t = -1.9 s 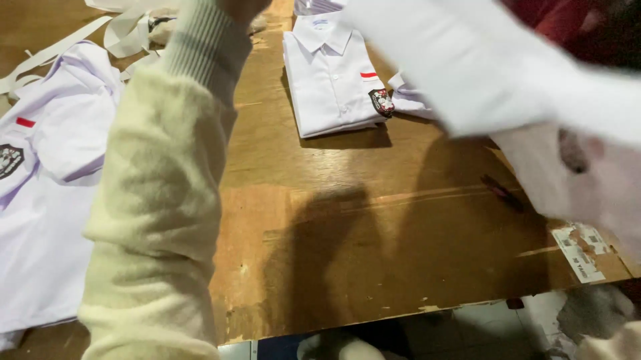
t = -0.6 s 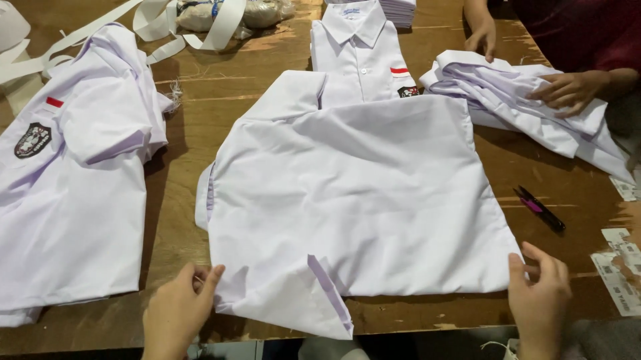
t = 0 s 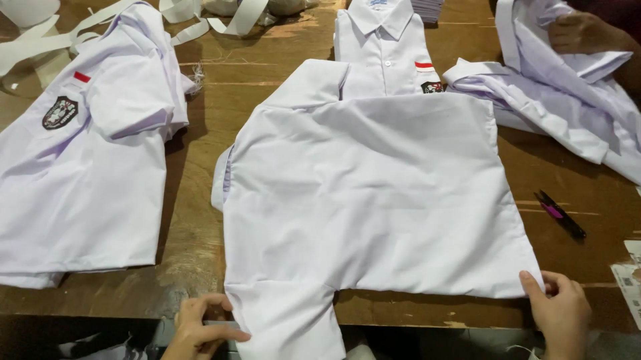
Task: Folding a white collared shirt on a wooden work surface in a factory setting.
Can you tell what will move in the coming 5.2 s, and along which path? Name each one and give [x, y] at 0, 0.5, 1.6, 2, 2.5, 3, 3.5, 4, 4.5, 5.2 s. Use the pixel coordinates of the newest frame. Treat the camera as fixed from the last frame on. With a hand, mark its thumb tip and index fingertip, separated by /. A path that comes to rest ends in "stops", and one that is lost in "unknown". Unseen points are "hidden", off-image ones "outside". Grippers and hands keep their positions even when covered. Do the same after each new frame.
white collared shirt: [366, 200] [364, 200] [350, 224] [353, 226] [356, 226] [355, 223] [359, 222] [354, 223] [355, 223] [360, 222]
left hand: [224, 330]/[245, 338] [238, 279]/[227, 294] unknown
right hand: [525, 274]/[539, 280] [527, 276]/[542, 287] [533, 310]/[531, 313] [536, 273]/[536, 276] [516, 212]/[513, 208] [493, 190]/[505, 181] [507, 159]/[522, 151] [465, 137]/[482, 140] [484, 120]/[485, 130] [474, 116]/[480, 116]

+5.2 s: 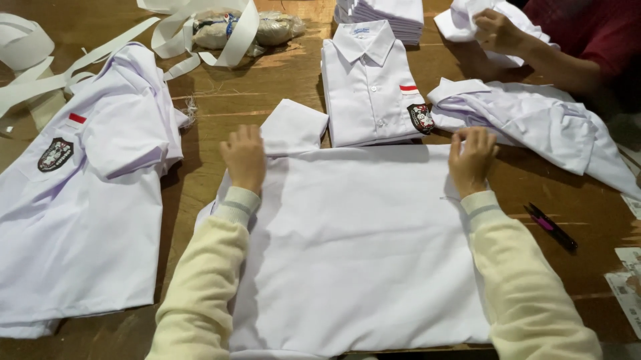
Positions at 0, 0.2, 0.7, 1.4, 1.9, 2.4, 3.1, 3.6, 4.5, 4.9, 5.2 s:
left hand: [260, 141]/[254, 136] [333, 174]/[331, 166] [281, 181]/[276, 165] [261, 199]/[246, 179] [205, 202]/[205, 177] [263, 252]/[258, 221] [217, 173]/[211, 191] [215, 184]/[217, 180] [219, 152]/[220, 146] [259, 178]/[247, 156] [216, 167]/[217, 147]
right hand: [456, 136]/[461, 136] [357, 176]/[352, 165] [432, 177]/[428, 156] [426, 205]/[445, 186] [472, 225]/[488, 191] [454, 255]/[471, 225] [451, 249]/[469, 218] [451, 249]/[467, 220] [452, 250]/[467, 218] [446, 247]/[463, 216] [475, 246]/[492, 211]

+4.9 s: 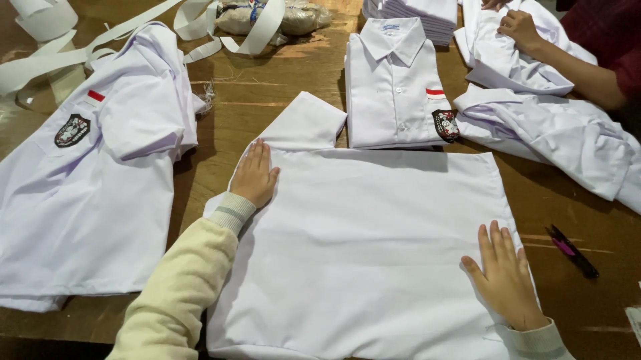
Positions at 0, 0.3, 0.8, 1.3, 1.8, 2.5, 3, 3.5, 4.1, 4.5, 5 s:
left hand: [276, 168]/[266, 145] [237, 154]/[239, 134] [259, 272]/[245, 237] [209, 306]/[198, 322] [187, 317]/[183, 336] [213, 340]/outside [213, 343]/outside [280, 258]/[274, 229] [282, 264]/[275, 225] stops
right hand: [464, 258]/[484, 227] [497, 261]/[517, 225] [471, 290]/[498, 260] [500, 316]/[528, 287] [532, 331]/[553, 313] [541, 353]/outside [543, 354]/outside [388, 280]/[394, 238] [486, 280]/[510, 249] [482, 317]/[509, 285] [498, 323]/[516, 285]

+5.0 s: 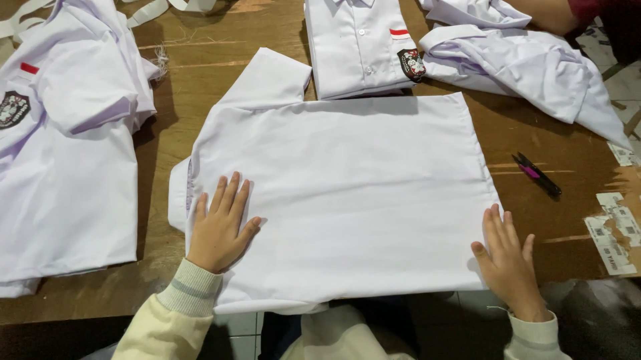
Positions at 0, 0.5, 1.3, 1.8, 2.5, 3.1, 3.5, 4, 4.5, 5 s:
white collared shirt: [338, 198] [340, 196] [343, 193] [337, 195] [333, 196] [333, 196] [334, 192] [334, 179] [333, 174] [333, 168]
left hand: [260, 219]/[248, 182] [174, 293]/[194, 276] [194, 305]/[209, 290] [189, 304]/[204, 292] [187, 303]/[207, 288] [187, 304]/[205, 287] [184, 272]/[195, 273] [202, 201]/[197, 213] [206, 217]/[193, 204] [252, 231]/[233, 199]
right hand: [472, 243]/[488, 209] [498, 299]/[498, 260] [514, 290]/[503, 265] [521, 285]/[510, 270] [520, 289]/[505, 271] [524, 279]/[504, 262] [527, 242]/[519, 235] [490, 175]/[497, 187] [472, 186]/[503, 169] [359, 232]/[363, 192]

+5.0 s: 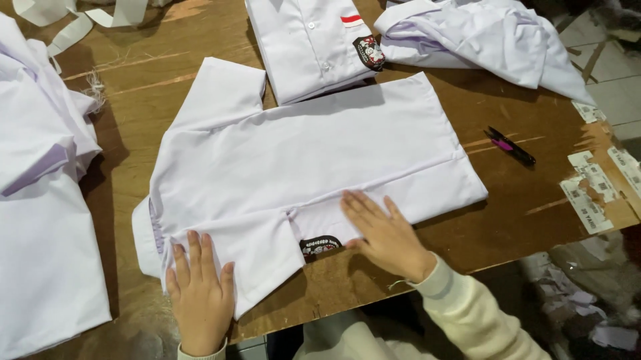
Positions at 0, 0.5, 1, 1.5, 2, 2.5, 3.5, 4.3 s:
left hand: [230, 266]/[204, 235] [214, 278]/[186, 242] [217, 299]/[230, 283] [177, 179]/[168, 167] [177, 184]/[173, 176] [246, 257]/[229, 231] [247, 264]/[219, 232] [198, 206]/[200, 197]
right hand: [342, 246]/[340, 200] [429, 199]/[447, 165] [297, 261]/[285, 265] [274, 166]/[279, 147] [279, 173]/[287, 140] [263, 295]/[239, 243] [428, 200]/[438, 163] [294, 181]/[303, 180]

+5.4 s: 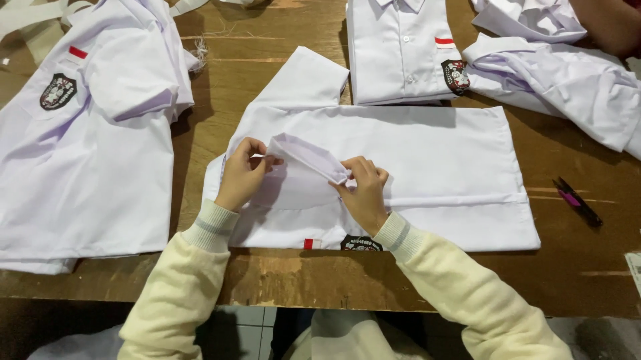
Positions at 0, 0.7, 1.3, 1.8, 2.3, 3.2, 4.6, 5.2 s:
white collared shirt: [366, 180] [369, 180] [366, 182] [369, 180] [367, 183] [360, 184] [363, 191] [357, 193]
left hand: [271, 158]/[266, 152] [259, 196]/[260, 180] [261, 189]/[270, 180] [282, 210]/[280, 181] [282, 212]/[281, 180] [265, 259]/[272, 223] [250, 108]/[239, 114] [253, 106]/[242, 112]
right hand: [330, 180]/[338, 170] [322, 225]/[321, 229] [320, 179]/[318, 169] [302, 231]/[303, 195] [372, 252]/[372, 205] [506, 256]/[501, 235] [503, 128]/[518, 120] [497, 116]/[501, 125]

